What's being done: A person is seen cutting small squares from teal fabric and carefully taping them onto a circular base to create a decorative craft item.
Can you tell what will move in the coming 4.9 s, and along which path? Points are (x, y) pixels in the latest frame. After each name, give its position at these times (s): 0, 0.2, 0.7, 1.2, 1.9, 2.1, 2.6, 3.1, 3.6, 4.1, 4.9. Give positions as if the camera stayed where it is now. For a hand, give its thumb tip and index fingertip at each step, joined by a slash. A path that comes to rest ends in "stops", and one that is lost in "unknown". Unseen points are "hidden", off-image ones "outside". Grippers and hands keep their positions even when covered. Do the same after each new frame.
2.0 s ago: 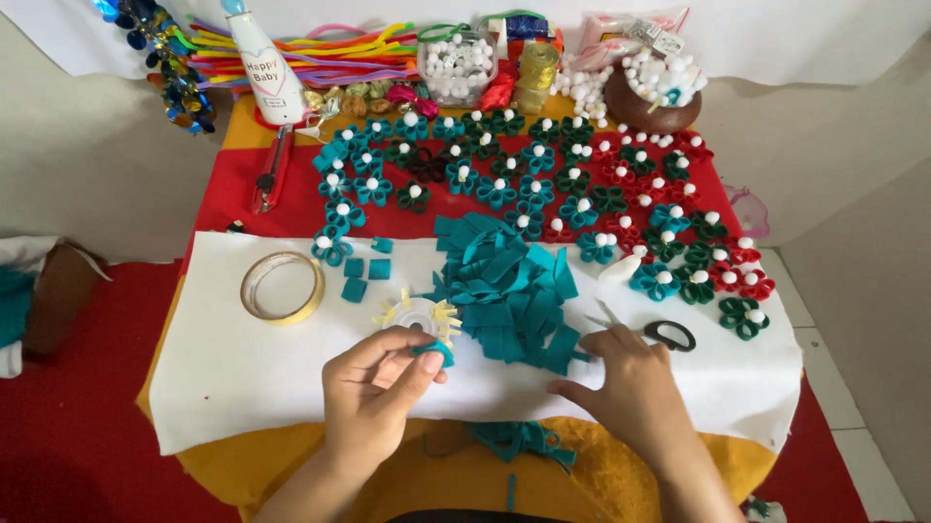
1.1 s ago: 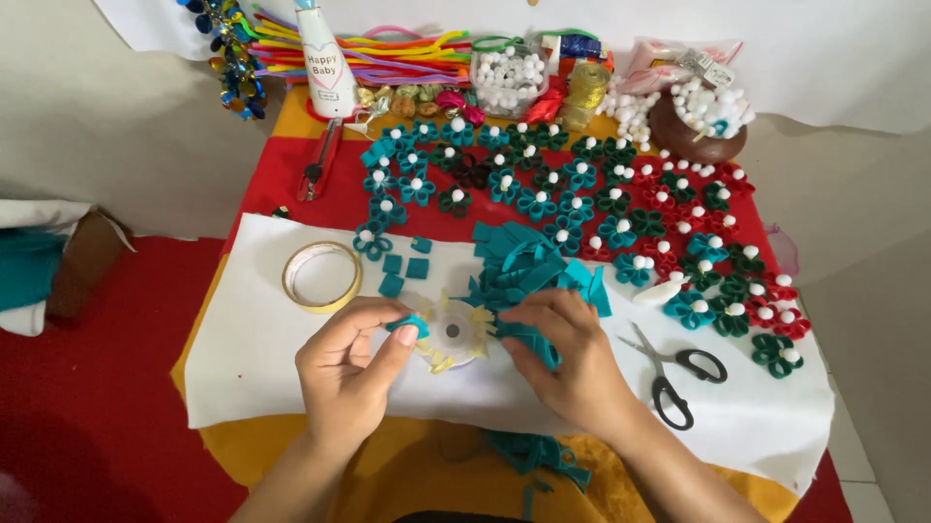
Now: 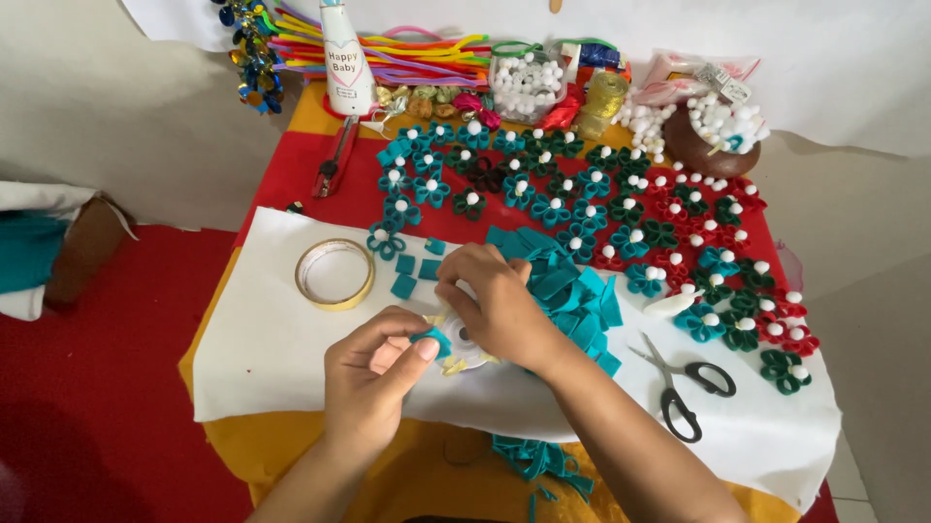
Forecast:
folded teal fabric piece: (432, 341) (444, 349) (482, 384) (503, 400) (503, 403) (505, 403) (495, 388) (496, 387) (498, 389) (514, 391) (528, 396)
small yellow tape strip: hidden (469, 298) (521, 386) (523, 390) (520, 397) (520, 399) (515, 388) (513, 385) (511, 385) (527, 389) (537, 385)
left hand: (431, 353)/(431, 339) (441, 359)/(443, 345) (485, 396)/(480, 374) (501, 411)/(500, 392) (508, 413)/(501, 398) (510, 415)/(503, 400) (500, 401)/(496, 381) (498, 398)/(495, 380) (504, 402)/(500, 384) (519, 404)/(518, 387) (537, 409)/(531, 385)
right hand: (444, 295)/(443, 292) (480, 302)/(480, 295) (529, 397)/(529, 384) (533, 399)/(538, 334) (528, 401)/(554, 327) (525, 400)/(551, 325) (516, 424)/(531, 335) (530, 406)/(536, 389) (512, 402)/(516, 387) (528, 413)/(529, 382) (550, 405)/(551, 397)

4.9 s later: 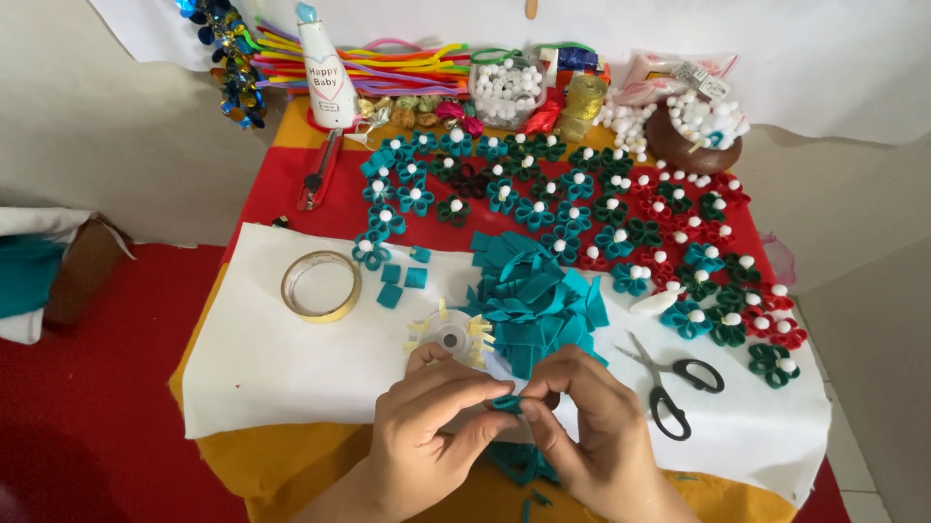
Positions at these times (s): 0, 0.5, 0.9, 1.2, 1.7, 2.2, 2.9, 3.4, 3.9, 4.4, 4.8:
folded teal fabric piece: (505, 404) (506, 390) (507, 385) (505, 378) (519, 390) (527, 401) stops
small yellow tape strip: (514, 393) (521, 390) (520, 384) (517, 376) hidden hidden hidden (529, 396) (530, 399) stops
left hand: (512, 417)/(505, 394) (501, 403)/(497, 392) (500, 400)/(501, 387) (498, 395)/(501, 376) (514, 402)/(511, 383) (525, 414)/(519, 387) (530, 417)/(533, 403) (520, 400)/(518, 397) (520, 414)/(523, 402) (521, 402)/(521, 397) (535, 422)/(532, 382)
right hand: (529, 412)/(528, 404) (532, 399)/(528, 376) (514, 415)/(532, 409) (542, 393)/(552, 387) (531, 405)/(540, 406) (533, 409)/(532, 399) (537, 410)/(539, 405) (535, 411)/(542, 394) (539, 422)/(542, 406) (539, 424)/(540, 411) (549, 418)/(552, 405)

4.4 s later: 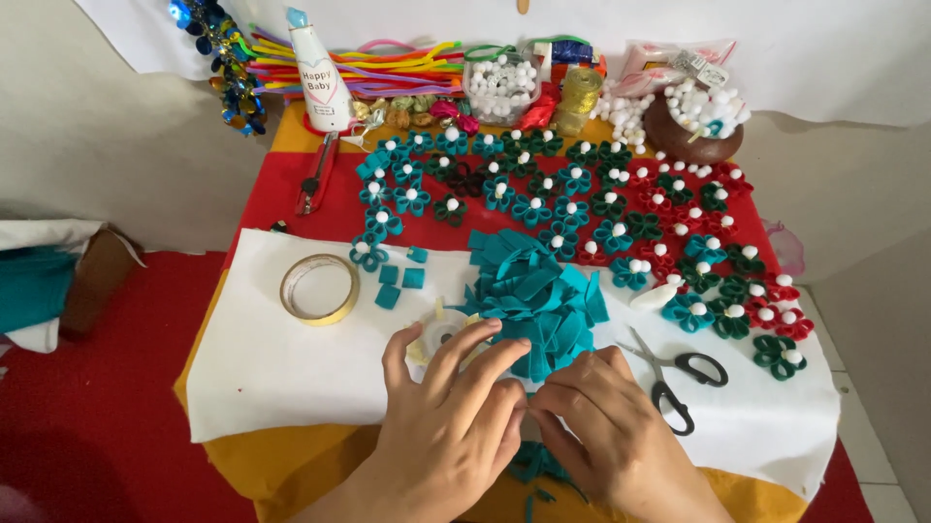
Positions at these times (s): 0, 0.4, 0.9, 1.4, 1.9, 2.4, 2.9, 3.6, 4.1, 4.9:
folded teal fabric piece: (521, 399) (521, 401) (506, 395) (515, 405) (515, 407) (391, 265) (429, 259) (438, 267) stops
small yellow tape strip: (527, 398) (528, 400) (510, 384) (515, 390) hidden hidden hidden hidden hidden hidden
left hand: (515, 398)/(515, 393) (530, 418)/(526, 378) (501, 397)/(498, 386) (493, 387)/(520, 389) (500, 426)/(526, 393) (398, 279)/(395, 241) (427, 272)/(436, 238) (301, 448)/(306, 441) unknown
right hand: (534, 419)/(535, 406) (545, 413)/(548, 400) (573, 390)/(585, 399) (499, 434)/(527, 399) (505, 423)/(522, 389) (535, 412)/(578, 345) (547, 400)/(589, 344) (631, 337)/(652, 323) (638, 337)/(654, 323) (537, 339)/(554, 331)

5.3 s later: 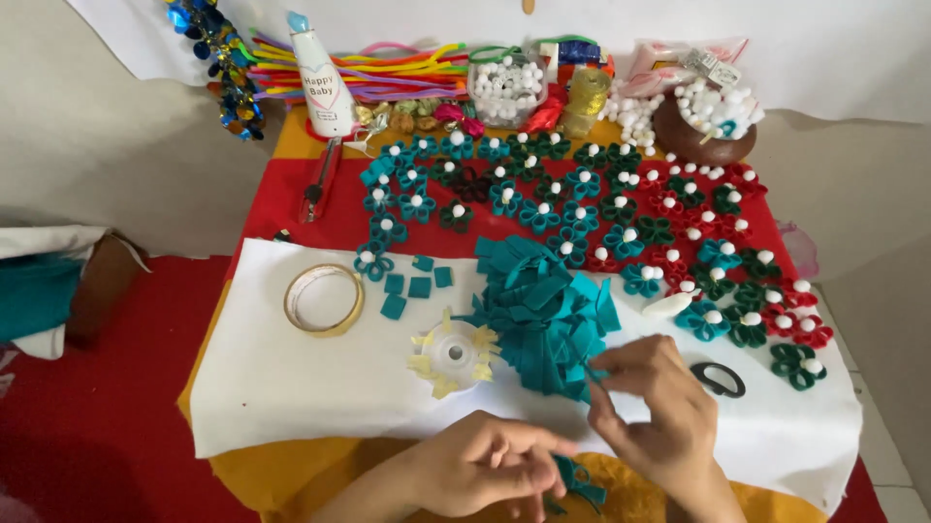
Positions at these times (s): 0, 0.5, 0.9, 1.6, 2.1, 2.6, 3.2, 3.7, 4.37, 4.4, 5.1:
black-handled scissors: (707, 378) (707, 378) (707, 378) (707, 378) (707, 378) (681, 392) (705, 411) (601, 501) (611, 508) (611, 508) (591, 499)
folded teal fabric piece: (594, 373) (539, 422) (541, 441) (532, 452) (527, 447) (512, 435) (536, 447) (559, 463) (553, 452) stops
left hand: (542, 483)/(571, 461) (529, 445)/(539, 454) (542, 475)/(533, 473) (530, 464)/(533, 453) (527, 460)/(522, 449) (515, 450)/(510, 440) (541, 463)/(533, 455) (565, 488)/(559, 472) (558, 468)/(548, 463) stops
right hand: (587, 390)/(601, 387) (542, 452)/(543, 449) (545, 448)/(544, 448) (540, 475)/(550, 462) (538, 466)/(543, 453) (646, 398)/(658, 380) (715, 450)/(729, 414) outside/(580, 506) outside/(570, 514) outside/(570, 513) outside

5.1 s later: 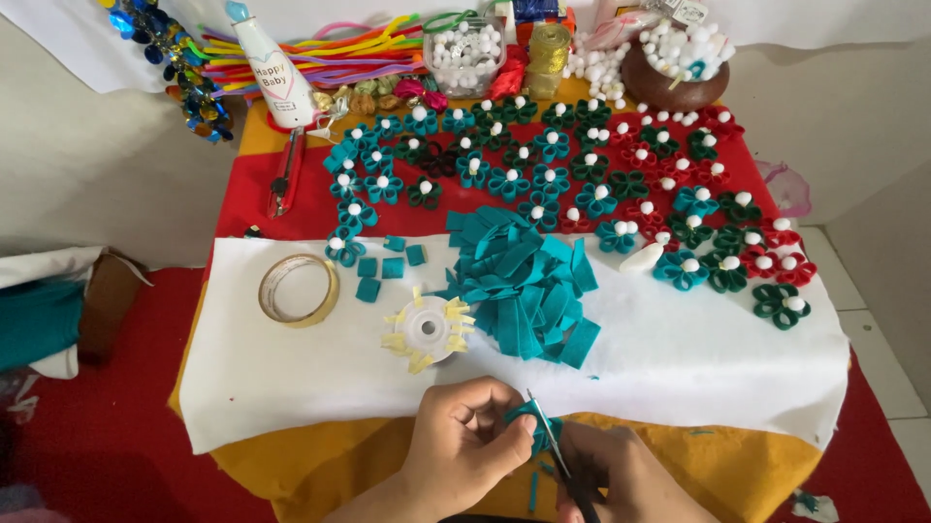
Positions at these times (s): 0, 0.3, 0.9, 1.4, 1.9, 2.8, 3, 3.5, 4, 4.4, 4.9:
black-handled scissors: (561, 462) (562, 462) (563, 462) (563, 463) (563, 468) (667, 350) (657, 332) stops
folded teal fabric piece: (524, 417) (526, 417) (530, 419) (528, 420) (530, 422) (501, 400) (501, 399) (483, 388) (298, 282) (337, 304) (339, 301)
left hand: (533, 433)/(527, 431) (537, 430)/(531, 429) (543, 439)/(536, 435) (544, 436)/(537, 434) (545, 439)/(536, 435) (501, 412)/(502, 401) (498, 409)/(501, 395) (481, 397)/(484, 386) (289, 286)/(312, 284) (325, 313)/(330, 304) (327, 310)/(330, 304)
right hand: (550, 503)/(563, 491) (548, 503)/(555, 491) (551, 496)/(538, 487) (546, 499)/(560, 501) (542, 505)/(566, 496) (674, 373)/(700, 360) (665, 357)/(671, 349) (563, 405)/(557, 400) (551, 366)/(548, 359) (512, 367)/(524, 361) (463, 361)/(455, 331)

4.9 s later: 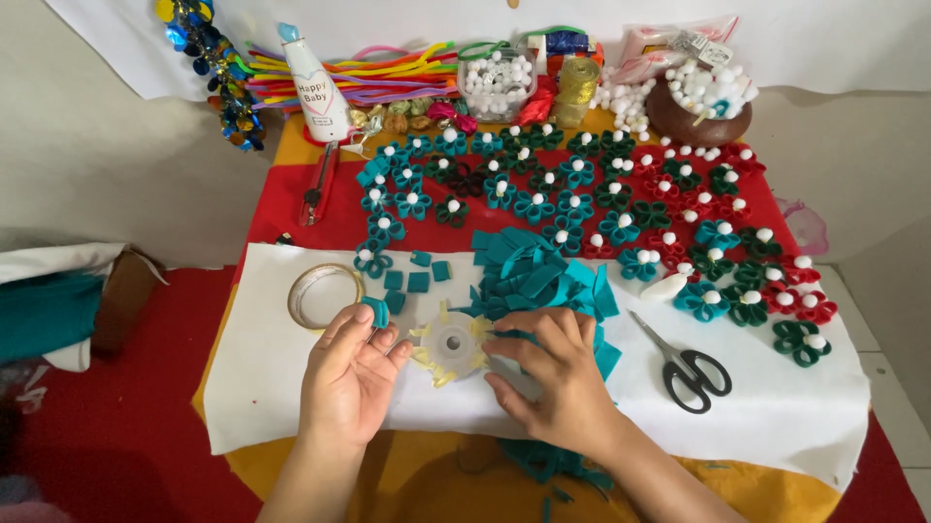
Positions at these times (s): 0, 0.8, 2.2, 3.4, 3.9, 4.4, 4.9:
folded teal fabric piece: (375, 311) (366, 313) (401, 389) hidden hidden hidden hidden
roll of yellow tape: (326, 296) (326, 296) (401, 327) (334, 338) stops
small yellow tape strip: hidden hidden hidden (484, 360) (572, 284) hidden hidden
left hand: (363, 319)/(366, 313) (355, 321)/(359, 308) (402, 401)/(397, 401) (450, 413)/(448, 406) (449, 419)/(448, 414) (445, 415)/(450, 411) (450, 410)/(449, 408)
right hand: (492, 376)/(486, 346) (449, 348)/(464, 349) (495, 363)/(500, 320) (502, 339)/(492, 331) (578, 300)/(571, 282) (485, 371)/(476, 348) (498, 341)/(488, 336)

